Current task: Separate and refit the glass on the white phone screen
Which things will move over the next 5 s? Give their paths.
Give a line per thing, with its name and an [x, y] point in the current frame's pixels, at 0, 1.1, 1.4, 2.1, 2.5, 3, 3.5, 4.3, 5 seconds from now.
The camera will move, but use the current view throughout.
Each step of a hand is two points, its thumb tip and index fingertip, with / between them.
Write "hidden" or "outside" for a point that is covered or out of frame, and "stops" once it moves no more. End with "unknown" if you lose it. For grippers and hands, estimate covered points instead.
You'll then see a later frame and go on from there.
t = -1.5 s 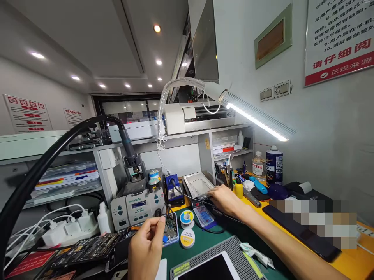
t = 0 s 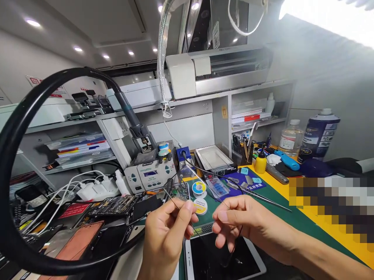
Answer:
clear glass panel with thin black border: [203, 218] [203, 224] [204, 224] [211, 229] [211, 230] [212, 229] [217, 225] [215, 222] [217, 219]
left hand: [192, 202]/[197, 216] [218, 230]/[215, 240] [216, 222]/[214, 233] [209, 215]/[209, 233] [209, 216]/[210, 232] [207, 211]/[208, 230] [205, 205]/[215, 233] [200, 206]/[207, 212] [206, 210]/[211, 220]
right hand: [217, 214]/[218, 223] [221, 215]/[221, 227] [219, 213]/[219, 228] [219, 223]/[218, 226] [219, 225]/[219, 231] [219, 226]/[217, 229] [220, 208]/[217, 217] [219, 214]/[218, 219] [220, 208]/[218, 214]

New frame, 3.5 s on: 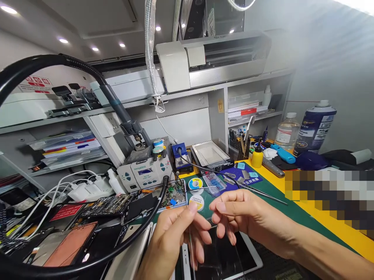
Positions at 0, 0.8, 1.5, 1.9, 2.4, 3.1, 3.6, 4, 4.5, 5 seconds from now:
clear glass panel with thin black border: [212, 224] [209, 221] [212, 218] [211, 213] [212, 213] [211, 204] [212, 205] [175, 207] [161, 202] [163, 201]
left hand: [199, 204]/[210, 232] [194, 205]/[201, 211] [200, 209]/[206, 219] [204, 214]/[207, 231] [200, 214]/[208, 222] [205, 216]/[212, 238] [206, 217]/[209, 253] [190, 208]/[192, 232] [178, 208]/[188, 231] [181, 209]/[188, 231]
right hand: [215, 206]/[212, 216] [214, 213]/[213, 218] [215, 207]/[213, 212] [216, 200]/[214, 207] [217, 198]/[214, 202] [218, 195]/[212, 197] [218, 195]/[212, 197] [215, 195]/[207, 188] [208, 230]/[207, 221] [210, 223]/[206, 233]

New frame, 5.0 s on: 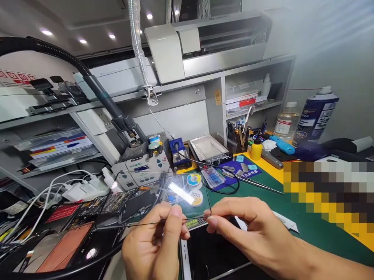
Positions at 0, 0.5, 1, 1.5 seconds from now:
right hand: [209, 219]/[205, 229] [205, 219]/[208, 236] stops

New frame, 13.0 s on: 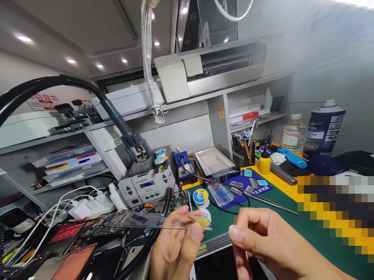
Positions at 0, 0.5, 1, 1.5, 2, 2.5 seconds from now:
clear glass panel with thin black border: hidden [166, 219] [177, 249] [183, 247] [184, 261] [194, 242]
right hand: [229, 239]/[240, 253] [219, 251]/[225, 233] [236, 254]/[221, 223] [238, 221]/[237, 236] [236, 199]/[257, 228] [229, 230]/[235, 244]

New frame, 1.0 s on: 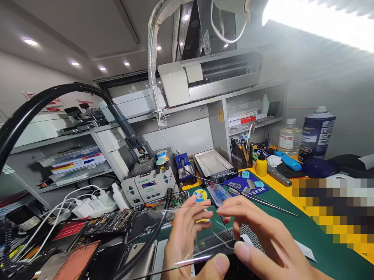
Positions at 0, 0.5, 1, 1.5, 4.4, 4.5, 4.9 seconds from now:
clear glass panel with thin black border: [178, 240] [183, 239] [184, 251] [193, 234] [213, 222] [211, 223] [210, 220]
left hand: [212, 242]/[195, 199] [222, 254]/[198, 200] [203, 221]/[203, 200] outside/[205, 202] unknown
right hand: [230, 243]/[218, 217] [232, 214]/[231, 229] [232, 196]/[250, 223] [225, 223]/[230, 236] [221, 223]/[219, 237] [221, 224]/[220, 238] [219, 218]/[227, 233]

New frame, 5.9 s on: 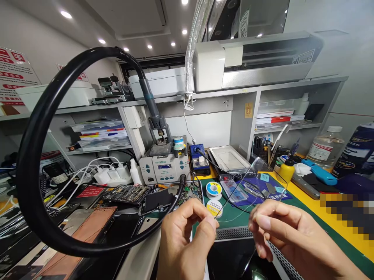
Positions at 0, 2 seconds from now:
clear glass panel with thin black border: [245, 210] [257, 217]
left hand: [210, 215]/[214, 236] [231, 225]/[242, 227]
right hand: [255, 212]/[259, 229] [258, 221]/[243, 205]

